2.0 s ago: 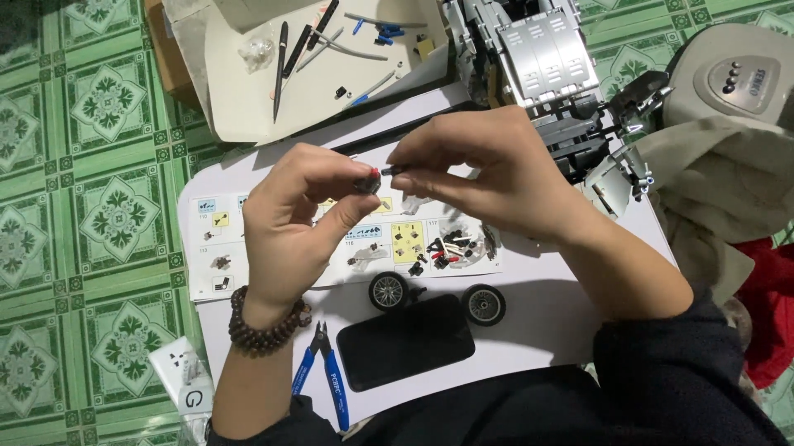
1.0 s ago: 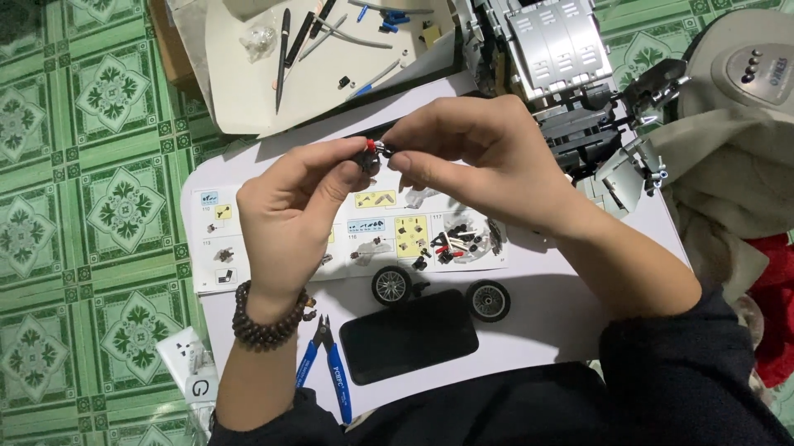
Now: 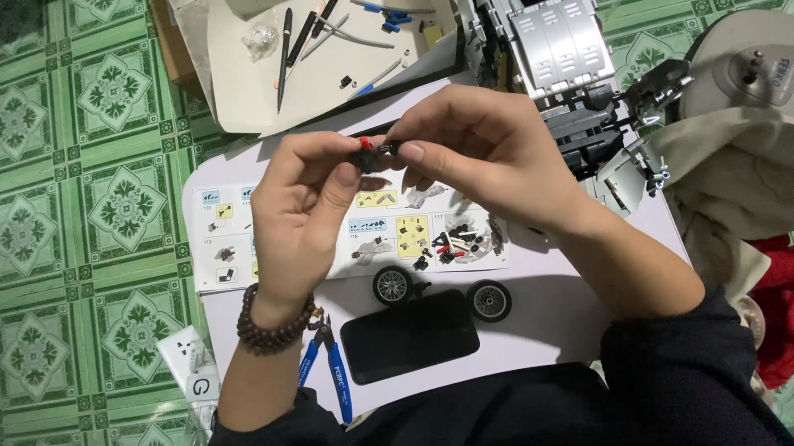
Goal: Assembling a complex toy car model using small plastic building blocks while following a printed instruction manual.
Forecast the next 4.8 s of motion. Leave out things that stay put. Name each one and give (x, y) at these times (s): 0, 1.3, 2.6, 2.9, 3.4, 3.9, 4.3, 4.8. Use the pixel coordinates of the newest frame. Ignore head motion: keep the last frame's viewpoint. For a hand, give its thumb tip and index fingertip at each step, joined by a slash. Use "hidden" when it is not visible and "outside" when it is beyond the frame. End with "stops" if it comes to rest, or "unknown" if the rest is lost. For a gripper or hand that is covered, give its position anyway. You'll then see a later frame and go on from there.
black block with red pin: (367, 156) (376, 163) (384, 171) (392, 182) (394, 185) (371, 170) (373, 187) (398, 222)
small black connector piece: (391, 147) (394, 155) (398, 168) (402, 173) (409, 183) (394, 164) hidden hidden
left hand: (354, 169)/(355, 147) (363, 172)/(365, 153) (368, 173)/(376, 161) (375, 182)/(388, 166) (374, 184)/(388, 170) (354, 173)/(359, 145) (353, 189)/(369, 170) (387, 233)/(392, 206)
right hand: (403, 156)/(389, 140) (408, 167)/(411, 161) (408, 172)/(401, 139) (417, 183)/(403, 163) (422, 187)/(408, 168) (412, 165)/(407, 159) (422, 163)/(401, 165) (415, 210)/(412, 207)

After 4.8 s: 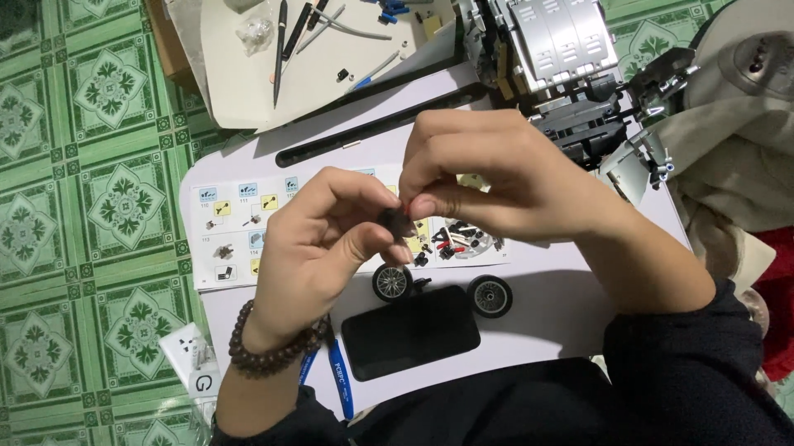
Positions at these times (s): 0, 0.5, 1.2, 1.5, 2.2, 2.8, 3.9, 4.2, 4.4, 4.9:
black block with red pin: (395, 221) (385, 234) (367, 209) (383, 219) (385, 244) (370, 218) (378, 224) (375, 230) (375, 227) (382, 231)
small black connector piece: hidden hidden hidden hidden hidden (397, 199) (389, 228) hidden hidden hidden
left hand: (384, 232)/(389, 204) (359, 241)/(383, 217) (364, 231)/(355, 205) (384, 249)/(362, 212) (394, 278)/(365, 236) (399, 243)/(354, 201) (397, 249)/(368, 214) (384, 260)/(361, 220) (378, 251)/(365, 215) (384, 253)/(379, 217)
right hand: (411, 209)/(408, 205) (408, 223)/(400, 214) (415, 196)/(399, 179) (410, 218)/(396, 194) (416, 236)/(415, 203) (416, 205)/(407, 181) (409, 215)/(396, 221) (408, 252)/(384, 231) (412, 243)/(387, 225) (408, 258)/(383, 220)

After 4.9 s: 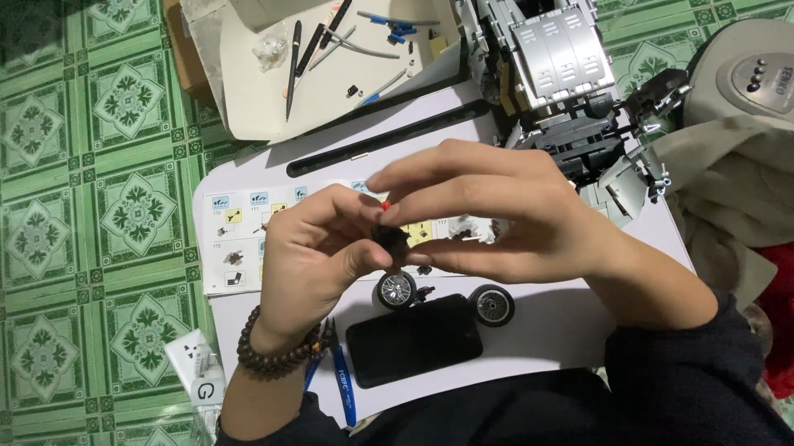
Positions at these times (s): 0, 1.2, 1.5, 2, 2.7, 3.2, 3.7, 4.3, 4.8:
black block with red pin: (388, 234) (383, 230) (385, 226) (380, 237) (390, 244) (393, 260) (393, 281) (388, 294) (392, 292)
left hand: (389, 256)/(385, 223) (367, 242)/(387, 225) (356, 229)/(405, 218) (350, 233)/(390, 227) (378, 263)/(370, 220) (393, 279)/(382, 239) (398, 313)/(402, 249) (397, 326)/(399, 272) (411, 326)/(404, 283)
right hand: (412, 259)/(390, 223) (415, 238)/(396, 212) (411, 232)/(392, 209) (401, 256)/(393, 221) (400, 268)/(399, 218) (395, 273)/(403, 239) (405, 291)/(408, 266) (403, 288)/(392, 283) (425, 297)/(402, 286)

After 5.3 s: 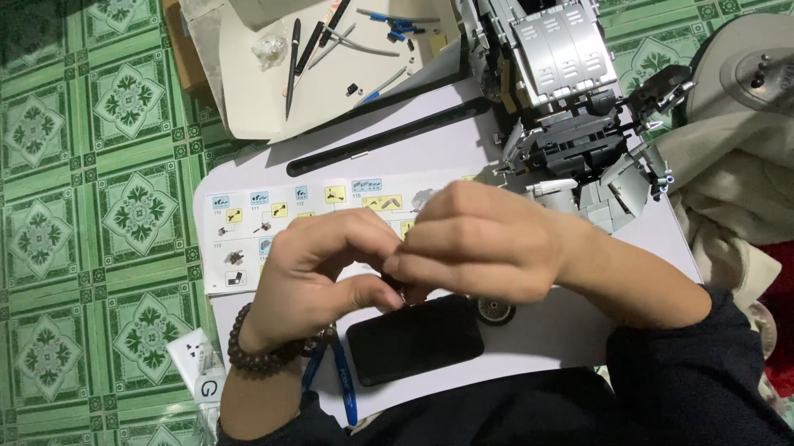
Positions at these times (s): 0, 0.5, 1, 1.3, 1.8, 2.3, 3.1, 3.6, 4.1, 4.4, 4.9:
black block with red pin: (393, 282) (396, 266) (391, 250) (389, 223) (381, 228) (391, 242) (382, 250) (381, 248) (394, 259) (392, 243) (376, 189)
left hand: (402, 300)/(399, 267) (384, 283)/(401, 252) (384, 261)/(398, 232) (377, 234)/(392, 209) (379, 240)/(386, 206) (383, 251)/(393, 223) (376, 256)/(385, 233) (375, 254)/(383, 236) (390, 273)/(384, 253) (380, 255)/(390, 233) (373, 199)/(366, 167)
right hand: (409, 278)/(391, 258) (398, 265)/(382, 237) (398, 237)/(382, 217) (404, 211)/(382, 192) (388, 224)/(374, 201) (409, 218)/(381, 213) (400, 243)/(371, 223) (402, 241)/(374, 223) (406, 264)/(384, 242) (403, 251)/(388, 222) (396, 193)/(383, 190)

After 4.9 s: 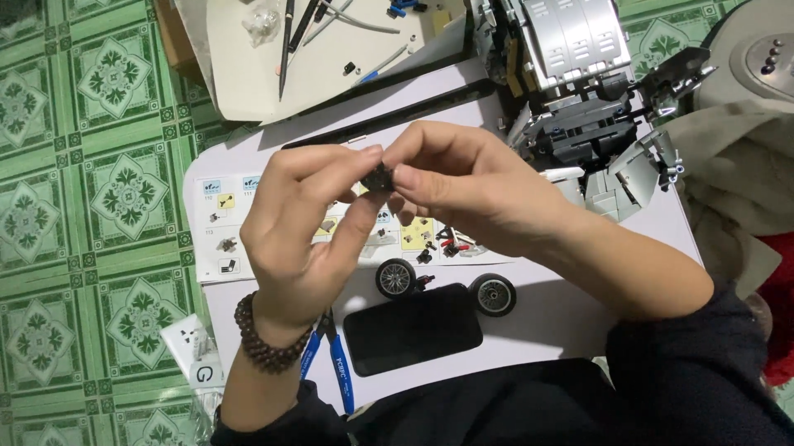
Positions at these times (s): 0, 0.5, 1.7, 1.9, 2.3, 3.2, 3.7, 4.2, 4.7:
black block with red pin: (378, 178) (372, 183) (382, 191) (381, 195) (384, 205) (394, 217) (378, 205) (375, 177) (380, 161)
left hand: (375, 189)/(368, 155) (384, 189)/(354, 164) (368, 193)/(377, 160) (366, 206)/(384, 167) (364, 202)/(390, 191) (381, 234)/(382, 191) (378, 214)/(354, 191) (384, 187)/(362, 162) (385, 165)/(370, 138)
right hand: (400, 184)/(386, 180) (397, 190)/(371, 163) (383, 193)/(375, 160) (381, 193)/(371, 163) (378, 214)/(372, 184) (406, 224)/(381, 186) (401, 211)/(379, 185) (397, 173)/(380, 158) (398, 150)/(394, 135)

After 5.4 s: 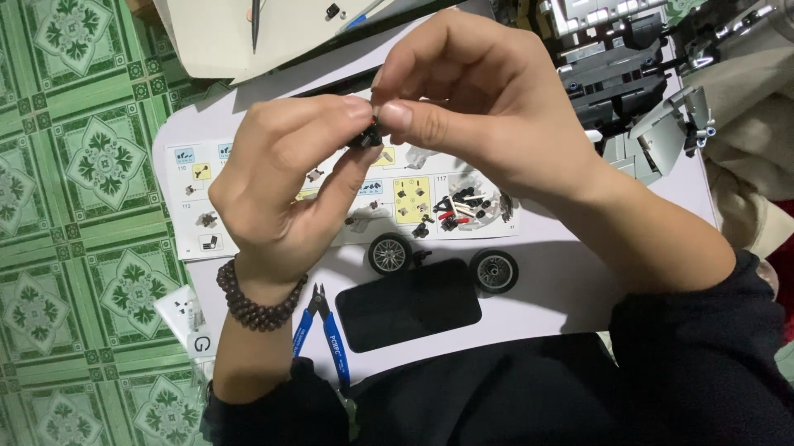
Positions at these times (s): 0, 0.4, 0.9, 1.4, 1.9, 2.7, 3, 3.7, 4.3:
black block with red pin: (366, 134) (371, 136) (365, 125) (366, 124) (344, 123) (336, 119) (339, 120) (340, 121) (346, 119)
small black joint piece: (421, 229) (421, 229) (421, 229) (421, 229) (421, 229) (421, 229) (421, 229) (411, 206) (389, 156)
left hand: (377, 135)/(360, 111) (374, 138)/(363, 113) (355, 137)/(370, 138) (355, 137)/(372, 134) (337, 139)/(346, 135) (323, 137)/(337, 133) (319, 133)/(338, 132) (329, 133)/(339, 135) (347, 130)/(323, 122)
right hand: (383, 118)/(387, 91) (386, 118)/(389, 99) (388, 118)/(391, 104) (388, 115)/(389, 104) (400, 79)/(384, 68) (462, 200)/(437, 219) (459, 197)/(453, 217) (422, 220)/(421, 230) (390, 170)/(393, 153)

